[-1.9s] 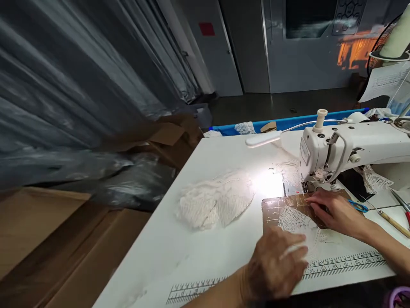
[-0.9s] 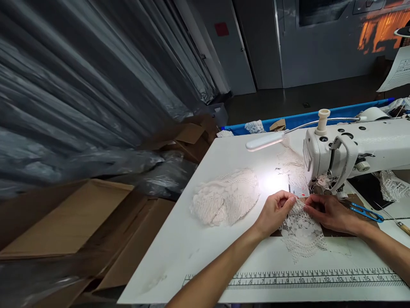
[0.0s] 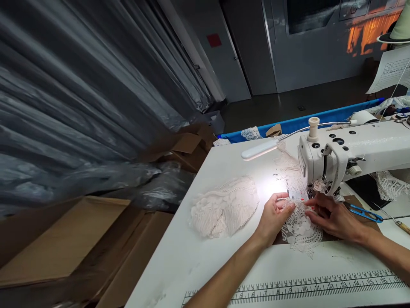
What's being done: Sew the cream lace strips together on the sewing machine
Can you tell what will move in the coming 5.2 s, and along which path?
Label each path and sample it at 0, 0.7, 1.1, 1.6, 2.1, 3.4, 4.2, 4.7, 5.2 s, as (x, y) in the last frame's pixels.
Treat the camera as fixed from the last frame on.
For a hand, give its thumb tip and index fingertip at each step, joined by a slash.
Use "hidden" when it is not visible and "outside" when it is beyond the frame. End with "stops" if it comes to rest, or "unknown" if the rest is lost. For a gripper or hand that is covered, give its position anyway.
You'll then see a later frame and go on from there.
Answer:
cream lace piece: (300, 226) (308, 237) (301, 245) (274, 211) (283, 220) (291, 226) (292, 232) (293, 235) (292, 227)
left hand: (298, 203)/(288, 197) (309, 217)/(304, 213) (308, 216)/(298, 230) (276, 192)/(275, 202) (292, 202)/(286, 207) (298, 208)/(296, 215) (298, 218)/(300, 224) (302, 223)/(300, 213) (299, 215)/(299, 218)
right hand: (308, 210)/(306, 206) (306, 207)/(312, 211) (309, 217)/(312, 223) (315, 244)/(325, 253) (290, 217)/(291, 213) (298, 207)/(297, 210) (300, 217)/(306, 222) (299, 211)/(305, 216) (299, 214)/(304, 221)

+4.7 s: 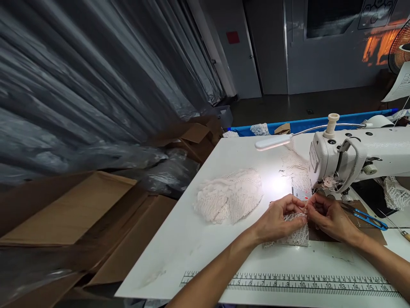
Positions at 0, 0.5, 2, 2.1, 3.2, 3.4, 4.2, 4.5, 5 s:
cream lace piece: (295, 230) (295, 222) (295, 223) (296, 223) (295, 240) (294, 235) (297, 240) stops
left hand: (306, 219)/(305, 210) (303, 211)/(303, 214) (300, 212)/(301, 215) (300, 212)/(301, 215) (311, 228)/(305, 229) (308, 222)/(305, 208) (306, 217)/(302, 203) (309, 215)/(301, 204) (310, 221)/(305, 208)
right hand: (304, 207)/(309, 214) (304, 210)/(308, 218) (302, 211)/(304, 210) (301, 211)/(304, 213) (313, 207)/(311, 213) (312, 197)/(310, 212) (305, 221)/(303, 217) (308, 222)/(305, 225) (312, 207)/(314, 213)

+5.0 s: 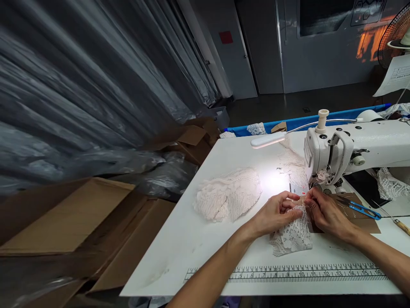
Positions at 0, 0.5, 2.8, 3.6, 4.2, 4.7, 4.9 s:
cream lace piece: (294, 232) (281, 209) (298, 213) stops
left hand: (305, 213)/(302, 202) (283, 190)/(283, 196) (298, 188)/(298, 190) (305, 232)/(305, 232) (309, 240)/(307, 242) (300, 231)/(303, 235) (300, 234)/(302, 239)
right hand: (308, 200)/(310, 206) (296, 224)/(310, 232) unknown

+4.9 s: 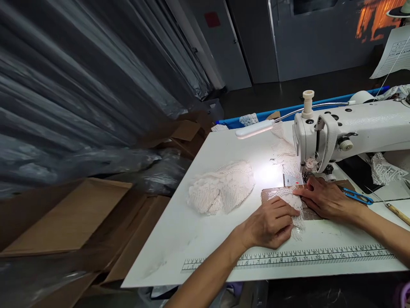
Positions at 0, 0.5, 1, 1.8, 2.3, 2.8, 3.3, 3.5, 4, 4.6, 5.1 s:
cream lace piece: (290, 204) (289, 201) (290, 200) (290, 201) (288, 201) (294, 213) (299, 204) stops
left hand: (291, 223)/(293, 228) (292, 218)/(294, 220) (289, 217)/(294, 221) (291, 217)/(296, 219) (295, 230)/(294, 212) (294, 204)/(293, 189) (303, 194)/(299, 182) (301, 194)/(300, 183) stops
right hand: (304, 197)/(294, 192) (311, 199)/(297, 198) (313, 193)/(300, 190) (313, 207)/(297, 209) (315, 209)/(296, 208) (315, 211)/(296, 207) (317, 201)/(301, 196) (316, 200)/(301, 195) stops

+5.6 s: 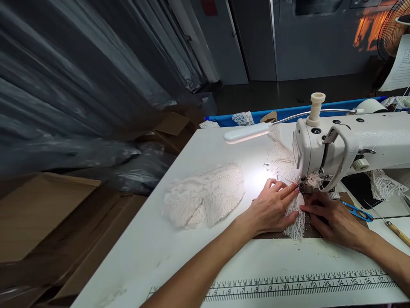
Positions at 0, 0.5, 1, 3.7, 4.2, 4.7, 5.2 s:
cream lace piece: (297, 216) (298, 217) (298, 216) (288, 211) (296, 212) (295, 211) (293, 195)
left hand: (299, 211)/(299, 192) (301, 212)/(299, 198) (301, 210)/(299, 199) outside (302, 235)/(297, 222) (303, 220)/(298, 213) (299, 210)/(303, 209)
right hand: (312, 214)/(298, 209) (313, 214)/(299, 208) (313, 211)/(298, 202) (316, 227)/(306, 219) (307, 214)/(309, 219) (307, 215)/(306, 219) (321, 217)/(321, 220)

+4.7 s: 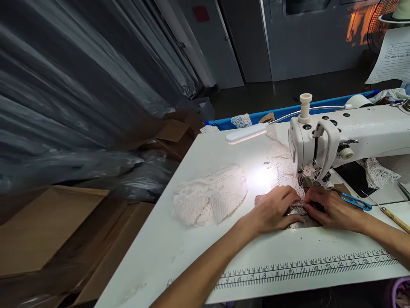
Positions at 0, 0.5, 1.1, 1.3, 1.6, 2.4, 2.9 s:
cream lace piece: (295, 203) (291, 188) (299, 190) (302, 187) (298, 188) (297, 194) (295, 191)
wooden-handled awl: (392, 216) (392, 216) outside outside outside hidden hidden
left hand: (302, 210)/(297, 205) (297, 201)/(301, 200) (297, 203)/(309, 201) (297, 204)/(314, 202) (301, 203)/(307, 203) (302, 204)/(302, 205) (301, 206)/(302, 208)
right hand: (305, 206)/(305, 210) (319, 206)/(319, 210) outside outside outside (315, 196)/(309, 196) (314, 198)/(301, 194)

